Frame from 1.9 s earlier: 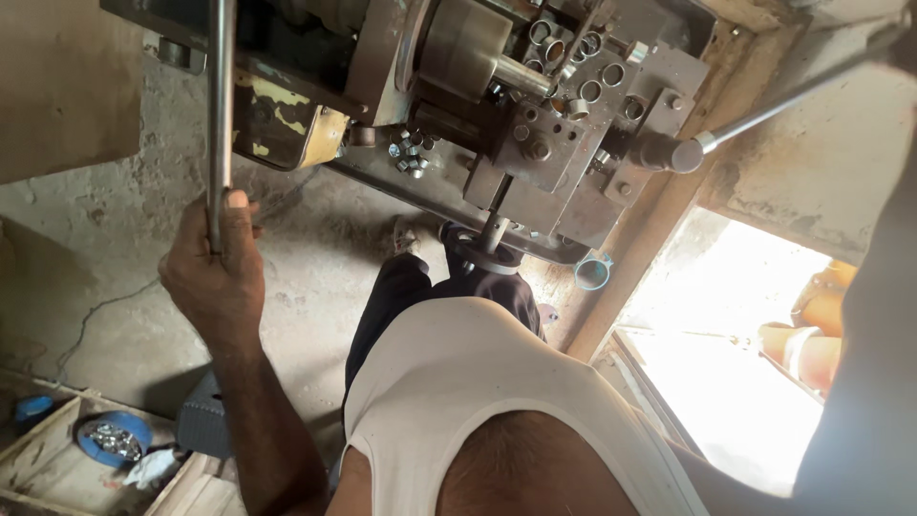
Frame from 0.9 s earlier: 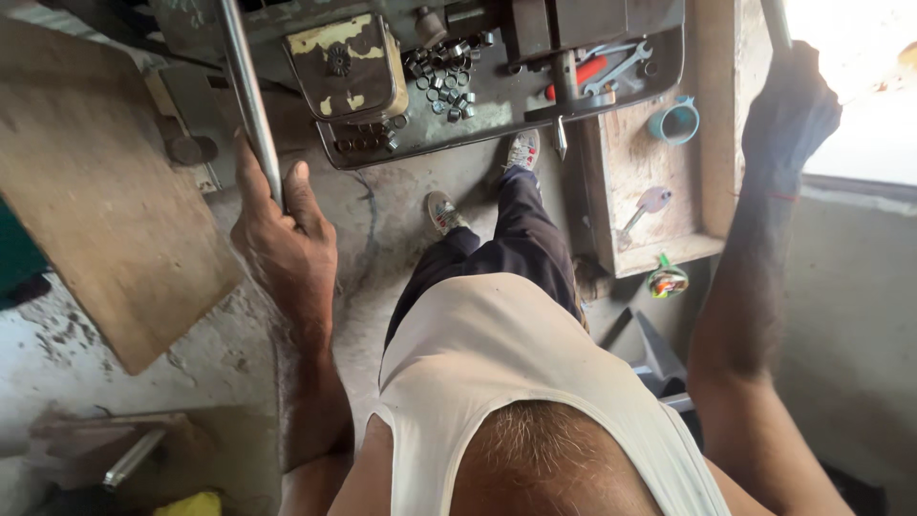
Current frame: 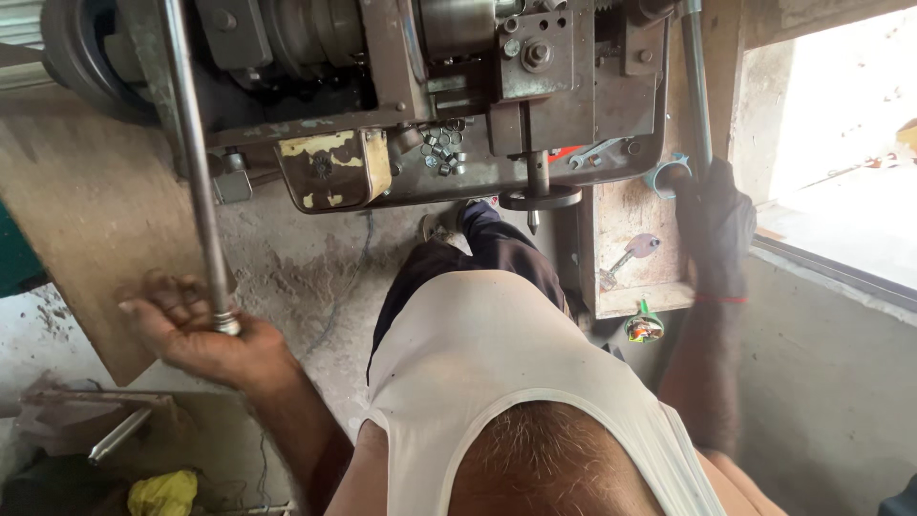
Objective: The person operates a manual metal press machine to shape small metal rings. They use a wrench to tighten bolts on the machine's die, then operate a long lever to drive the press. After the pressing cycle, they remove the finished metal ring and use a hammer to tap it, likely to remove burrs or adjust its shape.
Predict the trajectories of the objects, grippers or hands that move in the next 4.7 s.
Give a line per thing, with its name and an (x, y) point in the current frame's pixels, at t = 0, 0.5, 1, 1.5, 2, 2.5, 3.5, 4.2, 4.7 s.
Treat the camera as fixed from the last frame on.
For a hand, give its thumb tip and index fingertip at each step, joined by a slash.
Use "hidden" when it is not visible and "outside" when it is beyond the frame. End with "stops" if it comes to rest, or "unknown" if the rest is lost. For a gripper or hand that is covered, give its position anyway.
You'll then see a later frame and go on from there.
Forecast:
long steel lever with red thread: (193, 143) (160, 129) (157, 104) (129, 102) (111, 108) (120, 112) (123, 118) (112, 118) (111, 119)
long grey steel lever: (698, 115) (703, 134) (716, 125) stops
black metal handwheel: (540, 198) (540, 198) (540, 198) (544, 193) (549, 182) (549, 197) (550, 178) stops
left hand: (126, 303)/(165, 297) (92, 311)/(62, 301) (75, 309)/(61, 299) (18, 303)/(34, 295) (0, 307)/outside (7, 300)/outside (14, 305)/outside stops
right hand: (680, 173)/(701, 178) (690, 211)/(699, 178) (701, 204)/(680, 195) (500, 205)/(504, 211) (497, 208)/(493, 220) (509, 219)/(507, 224) (583, 192)/(548, 217) (610, 187)/(574, 222) (618, 182)/(575, 214)

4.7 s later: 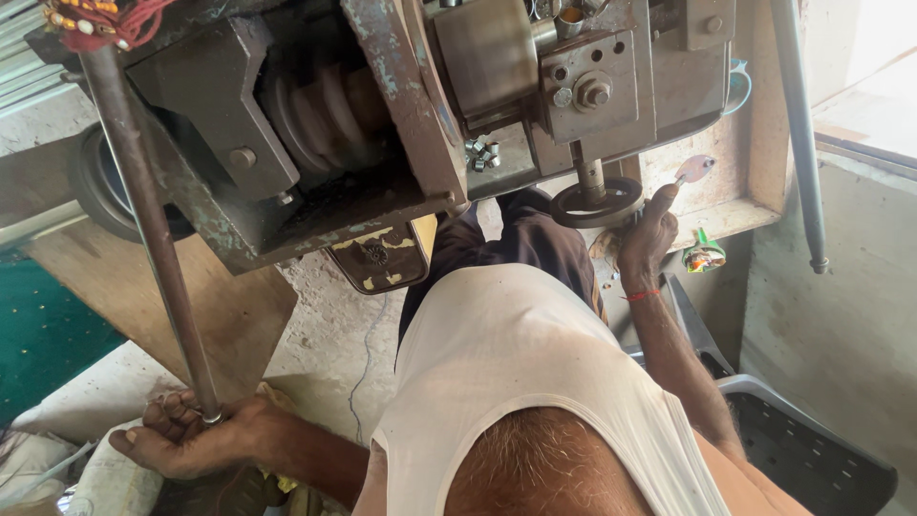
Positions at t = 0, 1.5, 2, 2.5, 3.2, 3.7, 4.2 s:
long steel lever with red thread: (158, 232) (153, 233) (159, 230) (176, 227) (161, 227) stops
left hand: (139, 431)/(109, 430) (132, 439)/(112, 431) (144, 447)/(134, 423) (168, 434)/(148, 411) (135, 435)/(103, 432) stops
right hand: (677, 188)/(629, 219) (582, 223)/(574, 222) (574, 215)/(572, 205) (556, 219)/(552, 215) (576, 231)/(569, 230) (677, 184)/(625, 215) (680, 177)/(618, 186)

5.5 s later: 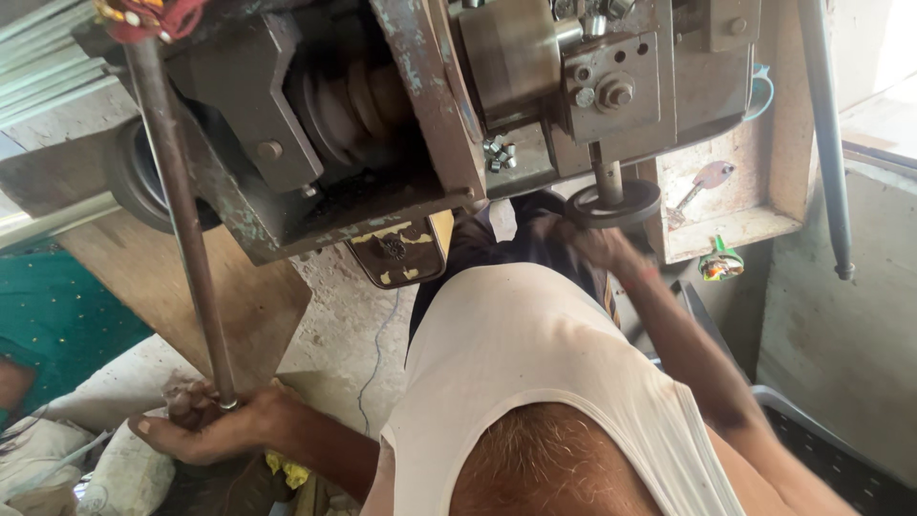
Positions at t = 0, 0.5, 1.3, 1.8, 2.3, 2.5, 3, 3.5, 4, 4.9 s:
left hand: (145, 425)/(150, 406) (151, 420)/(134, 406) (161, 425)/(138, 411) (153, 420)/(131, 408) (183, 431)/(153, 403) (155, 432)/(139, 417) (155, 427)/(136, 413) (162, 425)/(135, 414) (160, 427)/(141, 409) (161, 428)/(148, 412)
right hand: (570, 226)/(563, 213) (598, 219)/(587, 226) (695, 169)/(637, 183) (583, 206)/(584, 196) (626, 233)/(615, 203) (587, 214)/(586, 208) (587, 230)/(576, 235) (693, 176)/(638, 194) (669, 193)/(630, 214) (599, 212)/(599, 193)

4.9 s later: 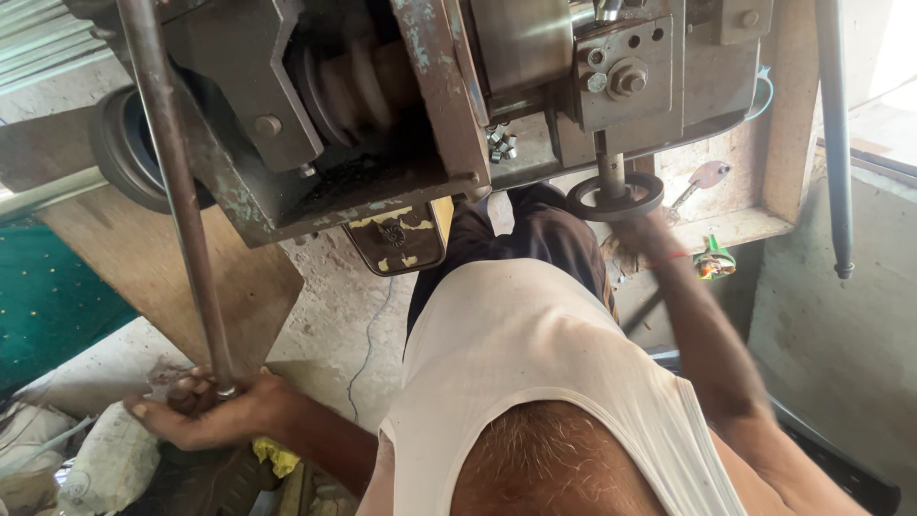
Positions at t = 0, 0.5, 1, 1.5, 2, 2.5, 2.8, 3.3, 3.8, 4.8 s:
left hand: (143, 412)/(130, 394) (132, 412)/(114, 394) (137, 410)/(117, 393) (135, 413)/(121, 394) (140, 408)/(121, 391) (142, 412)/(129, 395) (136, 412)/(123, 397) (141, 407)/(118, 392) (139, 408)/(120, 390) (164, 411)/(144, 378)
right hand: (597, 212)/(598, 193) (585, 224)/(583, 223) (690, 177)/(636, 201) (675, 186)/(634, 190) (646, 228)/(626, 226) (587, 216)/(582, 209) (630, 207)/(620, 194) (691, 187)/(635, 204) (694, 177)/(634, 187) (607, 216)/(604, 210)

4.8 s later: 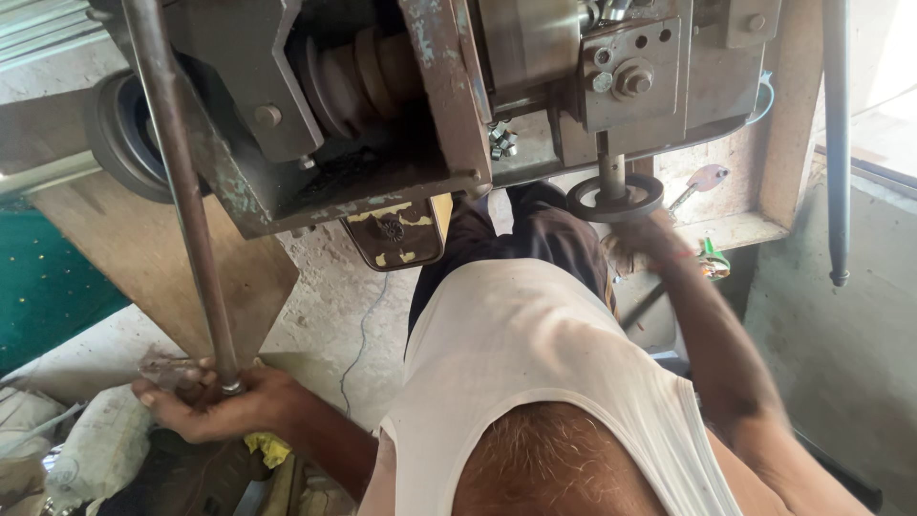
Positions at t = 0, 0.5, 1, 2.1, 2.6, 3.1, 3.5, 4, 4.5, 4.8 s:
left hand: (162, 409)/(142, 375) (134, 405)/(121, 386) (137, 405)/(115, 388) (142, 402)/(121, 381) (196, 380)/(152, 395) (133, 403)/(119, 380) (136, 402)/(118, 385) stops
right hand: (608, 214)/(605, 207) (636, 209)/(625, 202) (685, 182)/(637, 184) (600, 203)/(598, 204) (620, 224)/(614, 199) (639, 208)/(630, 196) (674, 193)/(633, 199) (694, 173)/(637, 188) (629, 202)/(611, 225) (635, 216)/(638, 200)

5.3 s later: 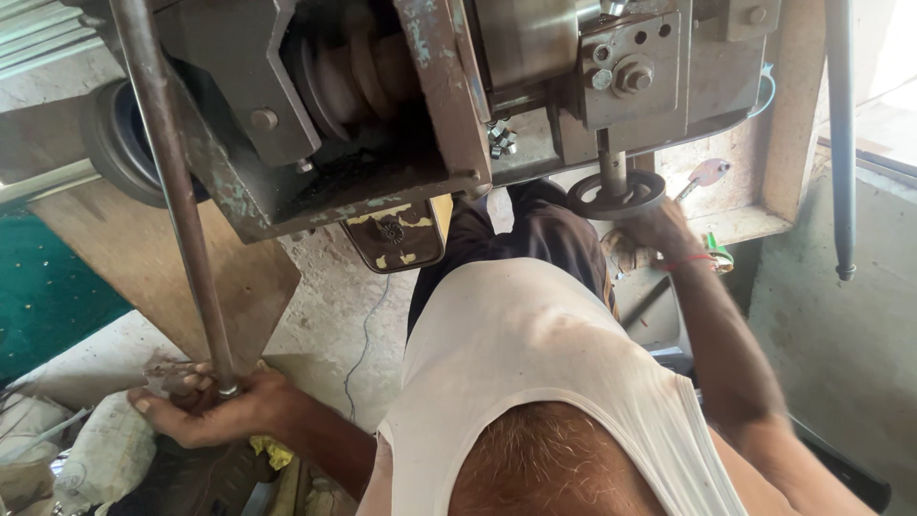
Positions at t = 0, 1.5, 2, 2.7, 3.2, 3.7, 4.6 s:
right hand: (620, 219)/(617, 200) (700, 170)/(639, 186) (623, 207)/(619, 200) (568, 224)/(563, 233) (623, 203)/(604, 233) (697, 172)/(640, 189) (578, 201)/(570, 203)

